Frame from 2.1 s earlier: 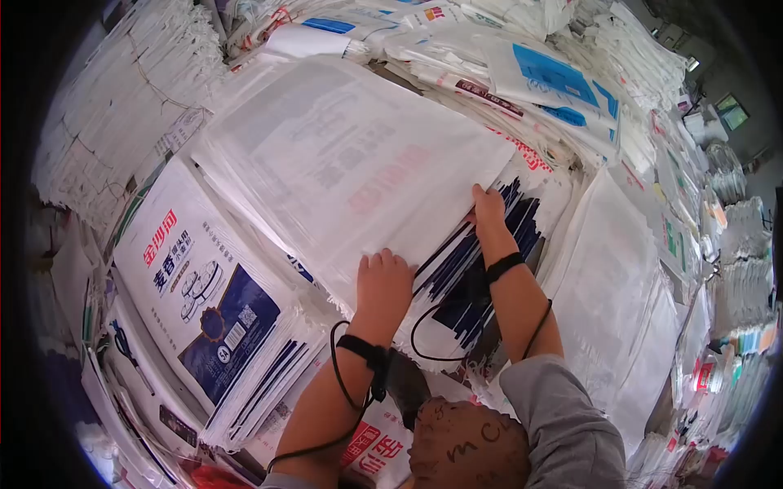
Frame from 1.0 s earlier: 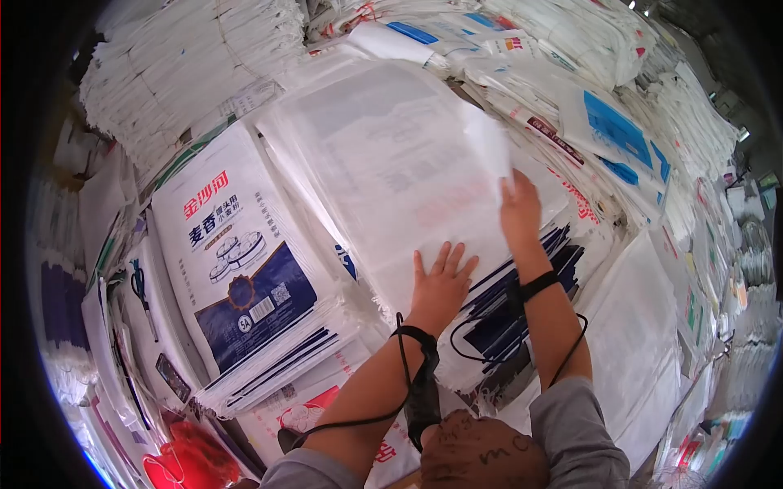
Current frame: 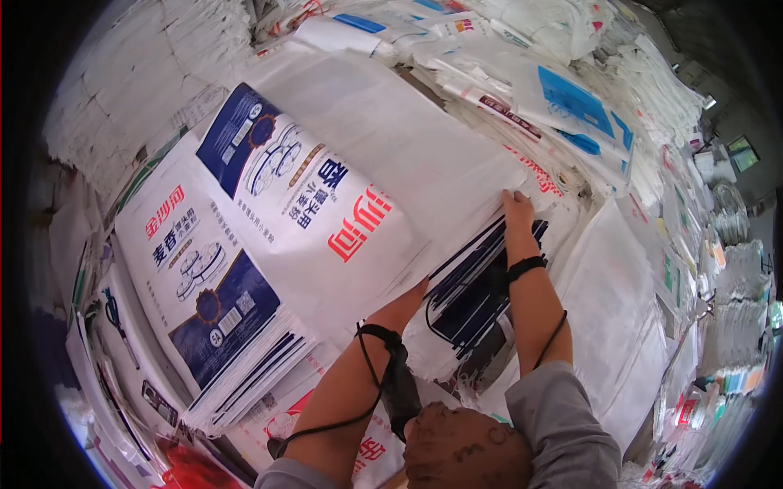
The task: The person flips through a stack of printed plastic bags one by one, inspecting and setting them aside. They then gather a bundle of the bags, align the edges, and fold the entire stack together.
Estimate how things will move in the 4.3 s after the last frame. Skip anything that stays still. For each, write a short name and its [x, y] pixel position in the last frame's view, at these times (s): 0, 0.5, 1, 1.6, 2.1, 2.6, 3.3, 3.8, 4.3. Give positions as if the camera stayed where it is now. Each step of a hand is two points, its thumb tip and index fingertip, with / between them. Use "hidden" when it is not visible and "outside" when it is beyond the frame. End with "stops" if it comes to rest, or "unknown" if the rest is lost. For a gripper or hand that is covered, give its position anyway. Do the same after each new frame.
white and navy flour bag: [398, 153] [395, 155] [365, 137] [339, 171] [319, 198] [315, 198] hidden hidden hidden
white and navy flour bag: hidden hidden hidden [398, 144] [403, 149] [377, 138] [321, 198] [321, 200] hidden
white and navy flour bag: hidden hidden hidden hidden hidden hidden [409, 144] [400, 140] [319, 190]
right hand: [507, 193]/[514, 191] [509, 187]/[520, 190] [429, 191]/[427, 178] [488, 180]/[491, 172] [521, 176]/[523, 175] [444, 176]/[443, 172] [511, 187]/[511, 185] [503, 172]/[498, 183] [352, 316]/[339, 301]

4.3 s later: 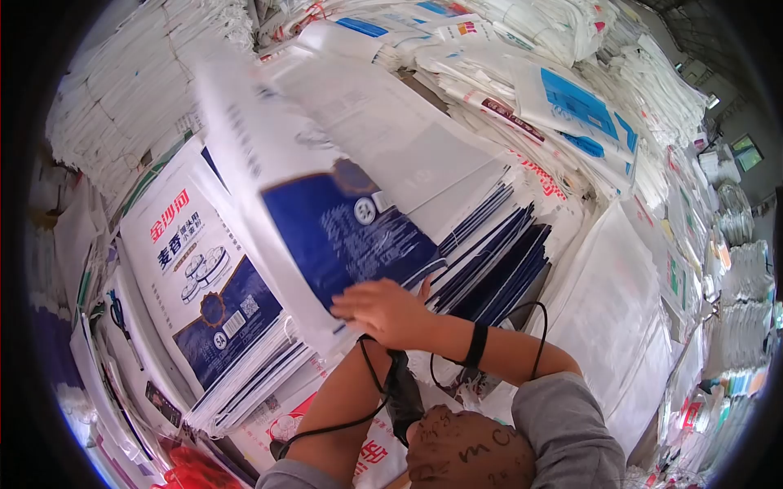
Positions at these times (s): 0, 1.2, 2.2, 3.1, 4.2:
white and navy flour bag: hidden hidden [377, 172] [306, 116] hidden
white and navy flour bag: [321, 196] [317, 216] hidden hidden [146, 236]
left hand: [431, 274]/[422, 253] [428, 283]/[420, 261] [434, 289]/[427, 250] [427, 115]/[388, 114] [129, 349]/[136, 348]
right hand: [353, 321]/[340, 306] [388, 307]/[364, 292] [505, 187]/[497, 183] [435, 168]/[430, 124] [223, 283]/[199, 271]

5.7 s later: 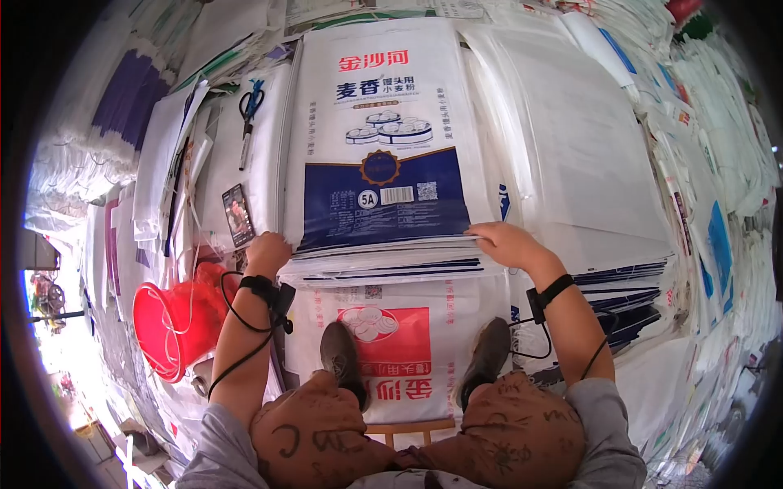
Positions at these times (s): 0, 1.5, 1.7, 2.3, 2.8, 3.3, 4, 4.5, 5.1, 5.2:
white and navy flour bag: [379, 137] [429, 125] stops
white and navy flour bag: [569, 141] [569, 141] [569, 141] [569, 141] [589, 156] [589, 158] [591, 158] [603, 160] stops
left hand: [285, 246]/[280, 246] [415, 222]/[404, 209] [452, 218]/[444, 202] [574, 239]/[571, 228] [601, 262]/[598, 245] [599, 248]/[609, 234] [572, 237]/[565, 232] [585, 225]/[592, 220] [592, 238]/[601, 229] [584, 243]/[596, 235]
right hand: [479, 242]/[472, 232] [590, 277]/[590, 262] [591, 276]/[591, 262] [607, 275]/[601, 264] [618, 263]/[626, 257] [596, 274]/[600, 261] [587, 274]/[588, 257] [619, 257]/[622, 247] [622, 258]/[625, 243] [617, 261]/[618, 242]

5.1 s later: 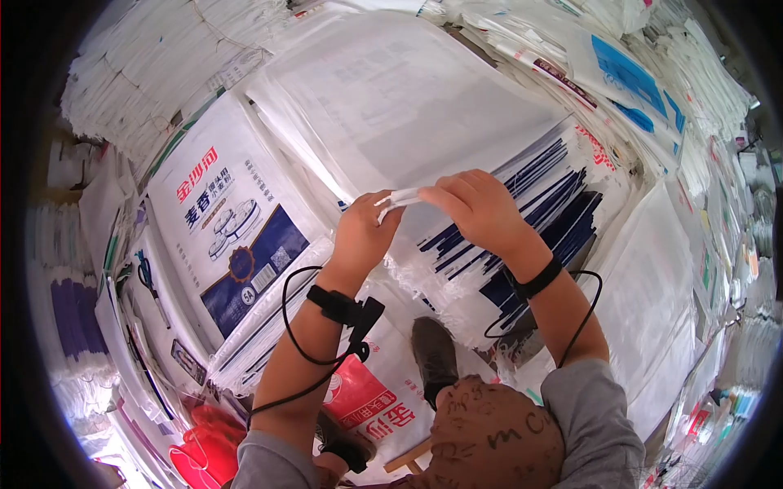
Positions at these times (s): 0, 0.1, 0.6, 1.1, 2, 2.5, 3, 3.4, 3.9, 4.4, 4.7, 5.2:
white and navy flour bag: [398, 110] [398, 111] [382, 119] [379, 121] [407, 115] [408, 112] [406, 114] [384, 111] [343, 148] [346, 155] [345, 153] [335, 267]
white and purple flour bag: hidden hidden hidden hidden hidden hidden hidden hidden [444, 99] [442, 97] [427, 92] [332, 127]
left hand: [398, 210]/[403, 192] [398, 219]/[406, 200] [359, 173]/[368, 179] [347, 187]/[332, 178] [418, 228]/[422, 212] [436, 222]/[440, 193] [443, 225]/[440, 193] [456, 223]/[440, 194] [457, 232]/[444, 216] [455, 221]/[443, 210] [458, 231]/[444, 232] [455, 228]/[446, 217]
right hand: [447, 203]/[430, 188] [444, 211]/[424, 192] [460, 214]/[430, 201] [432, 238]/[410, 233] [503, 183]/[489, 174] [529, 164]/[532, 143] [539, 139]/[552, 133] [483, 108]/[483, 106] [359, 270]/[355, 266] [548, 134]/[554, 136] [519, 131]/[529, 143] [349, 239]/[347, 227]

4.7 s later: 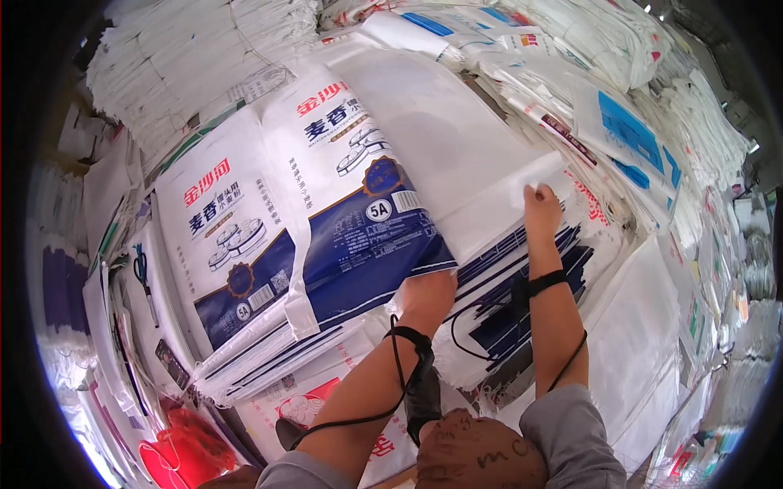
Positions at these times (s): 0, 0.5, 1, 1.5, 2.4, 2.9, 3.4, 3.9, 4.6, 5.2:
white and navy flour bag: [357, 189] [334, 297] [346, 292] [347, 292] [353, 283] [354, 192] [358, 193] [366, 183] [353, 183] [360, 192]
white and purple flour bag: [440, 141] [352, 165] [361, 177] [360, 177] [357, 171] [452, 133] [455, 127] [516, 158] [649, 348] [646, 357]
left hand: [456, 277]/[442, 276] [454, 274]/[445, 263] [454, 274]/[442, 269] [456, 275]/[443, 267] [451, 288]/[444, 276] [458, 270]/[441, 260] [455, 266]/[435, 266] [437, 272]/[425, 265] [442, 282]/[433, 288] [453, 277]/[426, 273]
right hand: [522, 187]/[530, 198] [358, 274]/[357, 263] [514, 191]/[516, 185] [541, 202]/[556, 207] [426, 249]/[424, 222] [480, 216]/[474, 214] [465, 222]/[462, 219] [570, 211]/[571, 209] [607, 437]/[610, 436] [643, 350]/[658, 338]

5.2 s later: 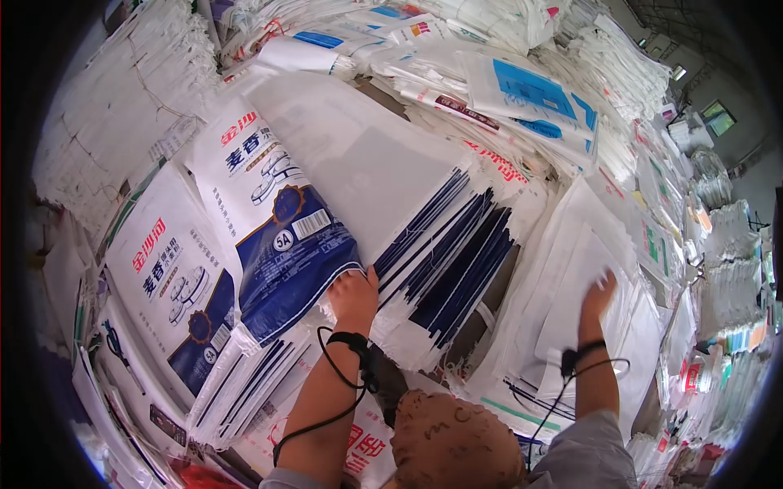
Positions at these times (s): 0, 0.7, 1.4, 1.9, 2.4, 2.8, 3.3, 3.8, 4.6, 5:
white and navy flour bag: [275, 218] [275, 217] [275, 219] [258, 308] hidden hidden hidden hidden hidden hidden
white and purple flour bag: [593, 293] [563, 277] stops
white and navy flour bag with loose thread: [367, 153] [356, 160] [339, 154] [272, 203] [257, 228] [257, 233] [264, 229] [265, 229] hidden hidden
white and navy flour bag: hidden hidden hidden [343, 162] [343, 162] [343, 162] [345, 165] [348, 171] [257, 226] [270, 219]
left hand: [372, 270]/[349, 273] [375, 273]/[361, 288] [376, 273]/[363, 288] [378, 280]/[366, 271] [376, 280]/[361, 269] [379, 281]/[364, 269] [375, 272]/[358, 262] [375, 273]/[358, 261] [375, 274]/[360, 262] [379, 275]/[360, 267]
right hand: [594, 288]/[606, 272] [436, 182]/[457, 184] [434, 171]/[440, 172] [277, 273]/[281, 266] [287, 333]/[279, 325] [295, 340]/[288, 337] [444, 187]/[454, 183] [433, 178]/[439, 178] [320, 259]/[318, 253] [443, 182]/[459, 186]

